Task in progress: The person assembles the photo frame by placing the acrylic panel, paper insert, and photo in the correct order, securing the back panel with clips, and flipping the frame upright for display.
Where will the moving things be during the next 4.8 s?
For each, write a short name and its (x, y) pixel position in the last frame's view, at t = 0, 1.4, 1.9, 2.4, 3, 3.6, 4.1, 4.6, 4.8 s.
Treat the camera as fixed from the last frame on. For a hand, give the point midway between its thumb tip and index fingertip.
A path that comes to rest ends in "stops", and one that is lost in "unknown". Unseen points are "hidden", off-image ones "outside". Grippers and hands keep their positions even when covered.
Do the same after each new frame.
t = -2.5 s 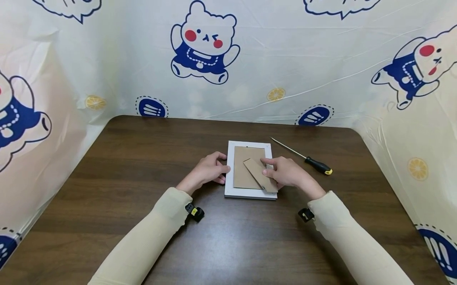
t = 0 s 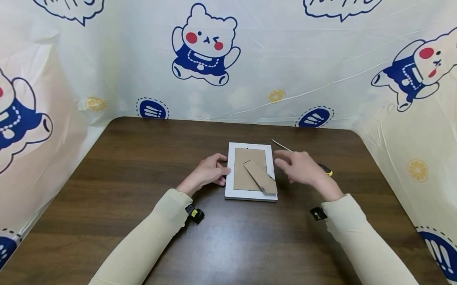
screwdriver with black and yellow handle: (291, 151) (304, 158) (304, 152) (290, 152) (285, 151) (285, 149) (283, 149) stops
right hand: (269, 157) (302, 163) (301, 155) (285, 153) (282, 153) (281, 150) (279, 152) (275, 154) (273, 155)

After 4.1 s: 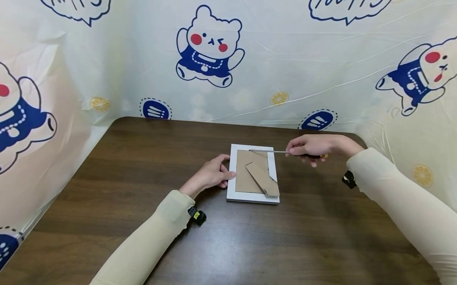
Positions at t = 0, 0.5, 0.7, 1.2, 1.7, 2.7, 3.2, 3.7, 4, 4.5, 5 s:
screwdriver with black and yellow handle: (288, 152) (287, 153) (286, 154) (280, 166) (277, 170) (287, 163) (277, 167) (269, 168) (268, 169) (262, 170) (272, 167)
right hand: (282, 154) (278, 156) (276, 157) (273, 170) (275, 173) (279, 166) (273, 167) (271, 168) (273, 168) (270, 175) (264, 171)

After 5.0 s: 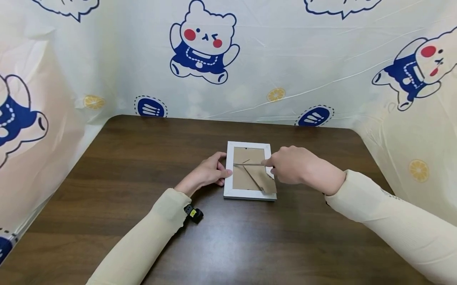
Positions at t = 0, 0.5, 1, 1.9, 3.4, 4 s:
screwdriver with black and yellow handle: (268, 165) (271, 171) (273, 177) (293, 169) (293, 186) (294, 185)
right hand: (260, 169) (265, 175) (265, 179) (283, 173) (292, 190) (288, 190)

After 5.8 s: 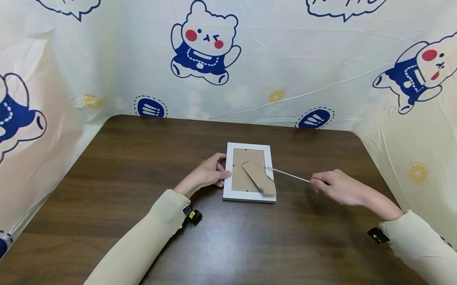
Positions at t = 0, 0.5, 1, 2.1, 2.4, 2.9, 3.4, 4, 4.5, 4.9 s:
screwdriver with black and yellow handle: (310, 181) (308, 182) (307, 180) (306, 174) (305, 176) (303, 176) (301, 179) (325, 159) (317, 153) (314, 152)
right hand: (307, 186) (304, 187) (304, 186) (308, 181) (307, 182) (307, 184) (304, 185) (319, 164) (313, 156) (310, 154)

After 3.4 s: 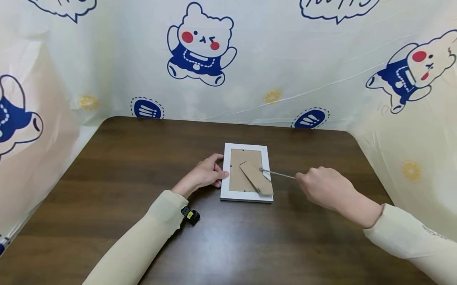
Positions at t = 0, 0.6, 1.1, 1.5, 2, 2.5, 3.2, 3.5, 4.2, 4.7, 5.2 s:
screwdriver with black and yellow handle: (297, 178) (320, 158) (313, 153) stops
left hand: (220, 165) (220, 166) (220, 166) (220, 166) (217, 164) (180, 146) (161, 142) (163, 143) (214, 182) (218, 194) (217, 186)
right hand: (300, 184) (315, 164) (309, 156) (306, 153) (309, 153) (315, 152) (314, 156) (311, 158) (256, 147) (250, 144) (252, 144)

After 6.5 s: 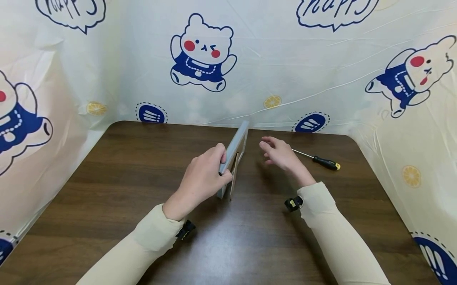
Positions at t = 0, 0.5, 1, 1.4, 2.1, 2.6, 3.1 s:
white photo frame with cardboard back: (234, 158) (242, 155) (252, 162) (253, 167) (253, 172) (252, 174) hidden
left hand: (216, 168) (230, 173) (251, 183) (259, 190) (238, 183) (230, 183) unknown
right hand: (254, 140) (261, 135) (263, 134) (266, 141) (267, 147) (268, 150) unknown

